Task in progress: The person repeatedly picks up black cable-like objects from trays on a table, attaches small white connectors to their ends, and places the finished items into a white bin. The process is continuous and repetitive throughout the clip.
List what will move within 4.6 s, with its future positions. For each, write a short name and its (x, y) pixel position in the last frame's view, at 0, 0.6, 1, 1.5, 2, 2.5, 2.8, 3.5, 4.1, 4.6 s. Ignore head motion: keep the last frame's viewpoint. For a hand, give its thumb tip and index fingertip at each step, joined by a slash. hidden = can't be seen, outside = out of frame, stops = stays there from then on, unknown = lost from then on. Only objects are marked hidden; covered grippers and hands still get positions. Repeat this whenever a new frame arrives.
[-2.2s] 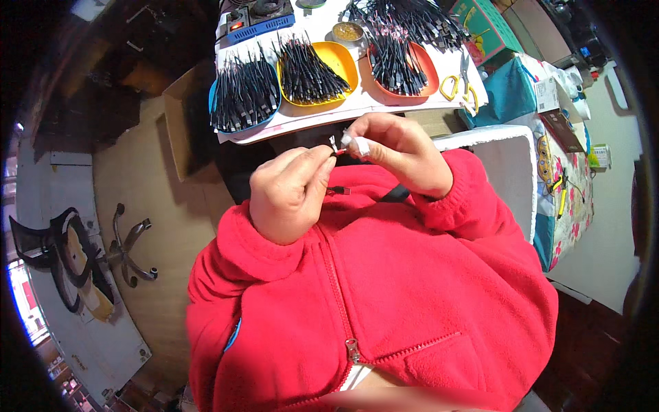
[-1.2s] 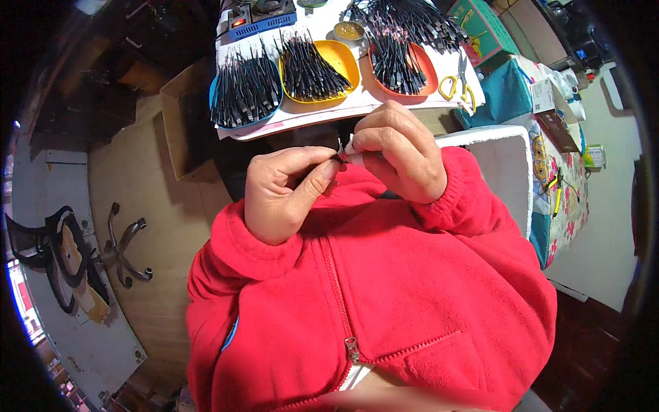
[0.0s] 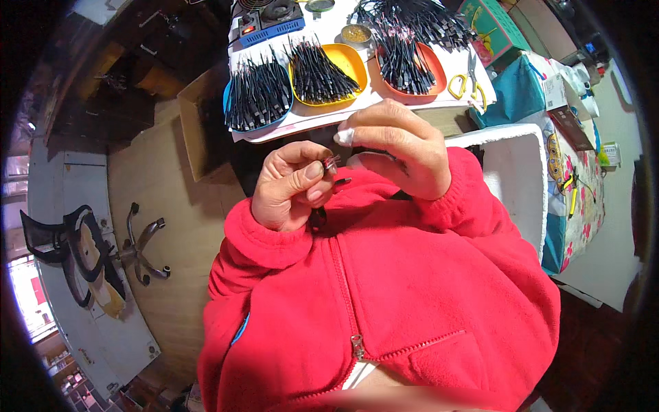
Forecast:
black multi-head cable bundle: (328, 166) (344, 172) (331, 169) (333, 174) (349, 186) (329, 174) (332, 157) (341, 32) (341, 32) (323, 17)
left hand: (311, 166)/(325, 161) (325, 174)/(337, 167) (323, 170)/(331, 163) (314, 176)/(332, 166) (334, 185)/(347, 172) (317, 180)/(322, 167) (321, 163)/(324, 148) (335, 34)/(333, 32) (328, 33)/(327, 34) (322, 19)/(324, 14)
right hand: (361, 158)/(350, 135) (355, 168)/(350, 168) (354, 167)/(352, 154) (359, 170)/(355, 153) (364, 184)/(365, 173) (360, 175)/(350, 165) (353, 152)/(357, 141) (345, 174)/(345, 173) stops

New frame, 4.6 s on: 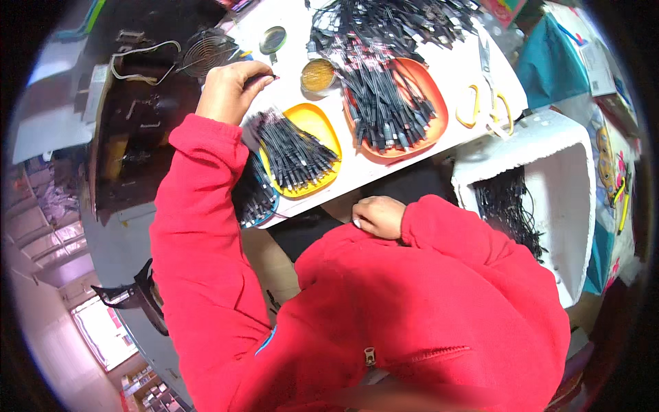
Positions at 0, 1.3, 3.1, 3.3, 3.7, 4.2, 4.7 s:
black multi-head cable bundle: (268, 76) (229, 78) hidden hidden hidden hidden hidden
short black connector cable: hidden hidden hidden hidden hidden (225, 170) (194, 204)
short black connector cable: hidden hidden hidden hidden hidden (313, 119) (289, 146)
left hand: (268, 80)/(267, 71) (224, 78)/(224, 74) unknown
right hand: (360, 223)/(362, 219) (359, 221)/(360, 219) (493, 198)/(504, 198) (485, 216)/(494, 213) (320, 148)/(332, 144) (313, 118)/(323, 117) (287, 140)/(295, 132)

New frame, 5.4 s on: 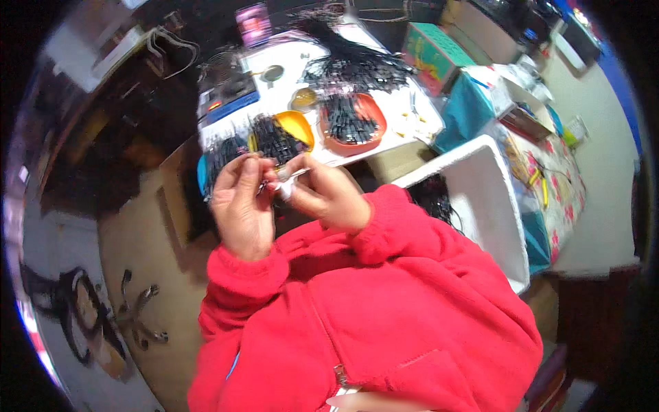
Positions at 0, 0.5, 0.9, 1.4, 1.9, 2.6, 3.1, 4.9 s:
short black connector cable: (295, 175) (444, 134) (493, 124) (294, 193) (306, 187) (366, 144) hidden (296, 173)
short black connector cable: hidden hidden hidden hidden (228, 129) (317, 149) (244, 134) (284, 176)
left hand: (250, 164)/(257, 157) (260, 163)/(259, 146) (230, 169)/(228, 165) (226, 138)/(226, 137) (229, 117)/(224, 122) (304, 113)/(304, 119) (236, 128)/(242, 123) (273, 175)/(276, 157)
right hand: (286, 189)/(292, 176) (518, 95)/(513, 98) (508, 112)/(497, 111) (281, 175)/(283, 189) (297, 174)/(300, 190) (342, 154)/(340, 155) (516, 87)/(511, 89) (304, 178)/(299, 174)

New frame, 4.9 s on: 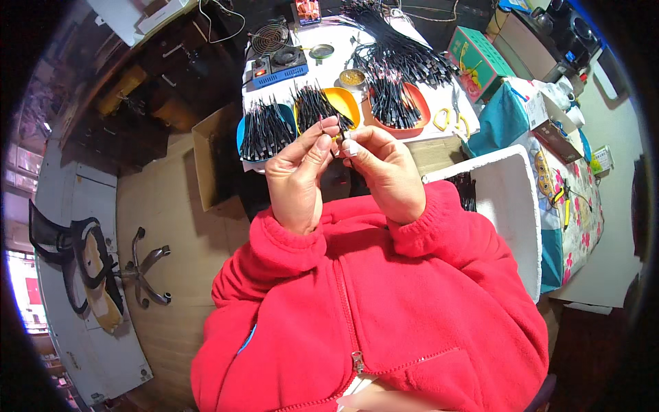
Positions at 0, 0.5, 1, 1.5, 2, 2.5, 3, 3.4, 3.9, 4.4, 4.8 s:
short black connector cable: (343, 139) (336, 136) (342, 160) (345, 168) (336, 178) hidden hidden hidden hidden hidden hidden
short black connector cable: (332, 139) (332, 136) (342, 158) (345, 166) (336, 177) (345, 163) (345, 143) (345, 147) (339, 147) (340, 141) (346, 133)
short black cable with red wires: hidden hidden hidden hidden hidden hidden (411, 105) (406, 106) (418, 92) (362, 132) (351, 138)
left hand: (321, 137)/(326, 120) (333, 145)/(334, 131) (336, 159)/(347, 150) (334, 168)/(347, 167) (328, 179)/(341, 175) (341, 170)/(347, 161) (343, 150)/(347, 142) (344, 149)/(349, 145) (338, 150)/(343, 146) (335, 121)/(343, 114) (344, 128)/(352, 121)
right hand: (351, 145)/(345, 141) (354, 144)/(353, 138) (360, 146)/(354, 142) (362, 152)/(352, 149) (347, 171)/(343, 163) (356, 151)/(349, 148) (414, 98)/(418, 99) (413, 98)/(417, 100) (419, 78)/(422, 78) (366, 136)/(369, 135) (350, 153)/(350, 147)

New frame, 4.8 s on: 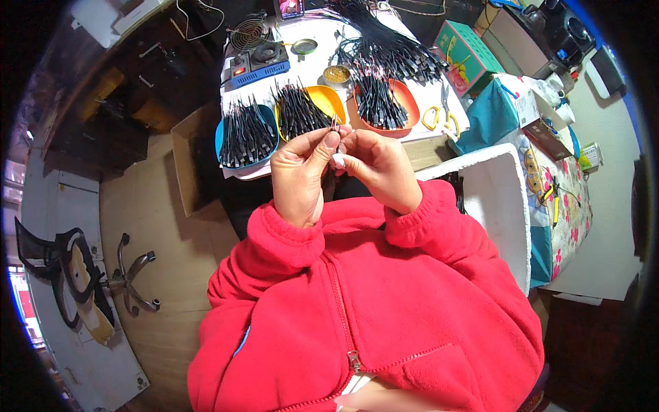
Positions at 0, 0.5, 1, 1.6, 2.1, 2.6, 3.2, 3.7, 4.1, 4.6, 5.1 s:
short black connector cable: (333, 139) (333, 143) (337, 155) (348, 164) (329, 144) (308, 140) (306, 143) (295, 138) (271, 152) (276, 156) (297, 169)
short black cable with red wires: (338, 144) (336, 142) (340, 150) (349, 164) hidden hidden hidden hidden hidden hidden hidden
long black USB cable: hidden hidden hidden hidden hidden (360, 46) (389, 34) (405, 12) (337, 199) (331, 200) (330, 154)
left hand: (331, 135)/(339, 126) (332, 148)/(331, 135) (334, 153)/(342, 147) (344, 171)/(355, 170) (329, 148)/(337, 149) (307, 143)/(316, 146) (305, 146)/(315, 149) (293, 141)/(305, 143) (254, 135)/(266, 122) (274, 162)/(285, 148) (294, 171)/(307, 169)
right hand: (337, 160)/(337, 154) (350, 144)/(352, 135) (358, 141)/(350, 138) (361, 152)/(350, 150) (382, 62)/(384, 62) (358, 43)/(357, 41) (390, 28)/(391, 28) outside (342, 145)/(340, 142) (334, 158)/(326, 147) (341, 157)/(330, 148)

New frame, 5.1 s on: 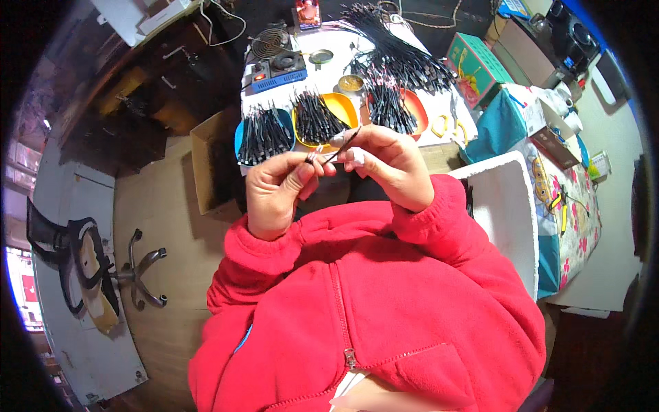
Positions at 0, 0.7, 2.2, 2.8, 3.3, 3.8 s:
short black connector cable: (310, 161) (346, 145) (352, 166) (354, 168) (353, 170) (348, 163)
long black USB cable: (341, 149) (355, 147) (354, 164) (355, 167) (354, 169) (349, 161)
left hand: (307, 162)/(319, 162) (343, 152)/(350, 148) (349, 170)/(360, 168) (351, 172)/(360, 176) (353, 177)/(362, 172) (343, 170)/(352, 174)
right hand: (351, 153)/(341, 144) (361, 155)/(366, 147) (370, 152)/(362, 149) (367, 156)/(354, 154) (360, 162)/(360, 152) (368, 140)/(369, 162)

